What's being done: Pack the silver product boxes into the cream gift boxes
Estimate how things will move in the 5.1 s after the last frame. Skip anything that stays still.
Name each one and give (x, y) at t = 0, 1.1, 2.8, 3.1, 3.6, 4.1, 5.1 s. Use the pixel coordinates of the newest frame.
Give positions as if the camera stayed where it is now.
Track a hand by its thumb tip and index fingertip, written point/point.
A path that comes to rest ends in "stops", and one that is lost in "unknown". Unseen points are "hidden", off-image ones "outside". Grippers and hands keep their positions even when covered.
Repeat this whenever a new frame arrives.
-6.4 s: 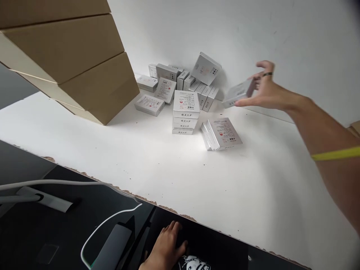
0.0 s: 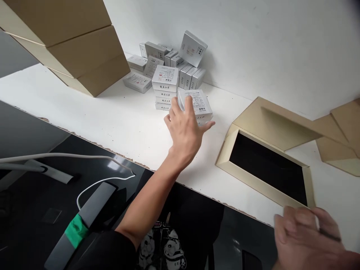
silver product box: (197, 104) (248, 172) hidden (253, 164) stops
silver product box: (198, 119) (198, 119) (198, 119) (198, 119) (196, 107) (203, 112) (217, 115)
left hand: (205, 123)/(191, 102) (276, 188)/(253, 174) (260, 210)/(271, 178) (210, 124)/(203, 102) (196, 122)/(196, 103) (197, 106)/(195, 92) (225, 108)/(216, 94)
right hand: (349, 241)/(307, 212) (274, 196)/(286, 186) (267, 196)/(284, 194) (266, 197)/(283, 195) stops

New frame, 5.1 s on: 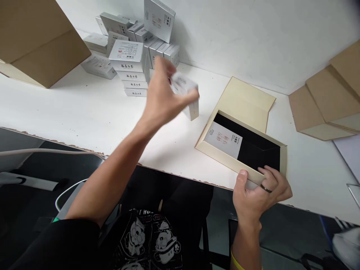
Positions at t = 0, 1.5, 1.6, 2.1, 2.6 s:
silver product box: (224, 140) (232, 148) (233, 149) (233, 151) hidden
silver product box: (185, 94) (248, 158) (249, 159) (253, 164) hidden
silver product box: (170, 96) (170, 96) (170, 96) (170, 96) (167, 104)
left hand: (193, 86)/(181, 70) (224, 163)/(242, 143) (227, 164)/(242, 143) (226, 171)/(243, 151) (224, 172)/(228, 165)
right hand: (243, 170)/(256, 169) (235, 170)/(236, 157) (235, 170)/(235, 156) (216, 115)/(216, 111) (167, 118)/(167, 92)

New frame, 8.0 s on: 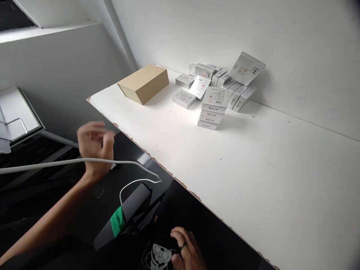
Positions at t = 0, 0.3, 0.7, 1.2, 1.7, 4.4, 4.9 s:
silver product box: (215, 98) (215, 98) (216, 100) (214, 96) (221, 98) (278, 153) (278, 153)
silver product box: (211, 115) (211, 115) (212, 114) (208, 111) (216, 114) (253, 165) (253, 165)
stack of silver product boxes: (209, 123) (209, 123) (208, 124) (204, 119) (214, 121) (251, 172) (251, 172)
left hand: (112, 133)/(101, 128) (164, 243)/(170, 245) (207, 232)/(204, 223) (205, 232)/(194, 226) outside unknown

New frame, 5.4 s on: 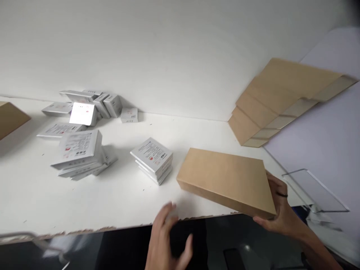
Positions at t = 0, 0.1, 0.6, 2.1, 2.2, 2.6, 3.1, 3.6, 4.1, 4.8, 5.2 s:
cream gift box: (226, 180) (217, 190) (215, 188) hidden (208, 175) (212, 178) (211, 175) stops
silver product box: (151, 155) (151, 155) (151, 155) (146, 157) (146, 155) (192, 176) (203, 183) (199, 182) (194, 181) (194, 181) hidden
silver product box: (152, 170) (152, 170) (152, 170) (152, 170) (152, 170) (152, 170) (152, 170) (152, 170) (145, 159) (138, 131) hidden
left hand: (184, 233)/(180, 219) (191, 218)/(176, 192) (180, 211)/(179, 209) (136, 176)/(147, 154) (135, 173)/(144, 154) (196, 163)/(192, 159) (210, 196)/(209, 182) (210, 198)/(210, 188) (152, 182)/(125, 160) (150, 135)/(132, 117) (210, 197)/(206, 187)
right hand: (253, 211)/(264, 177) (244, 220)/(245, 190) (233, 213)/(247, 209) unknown

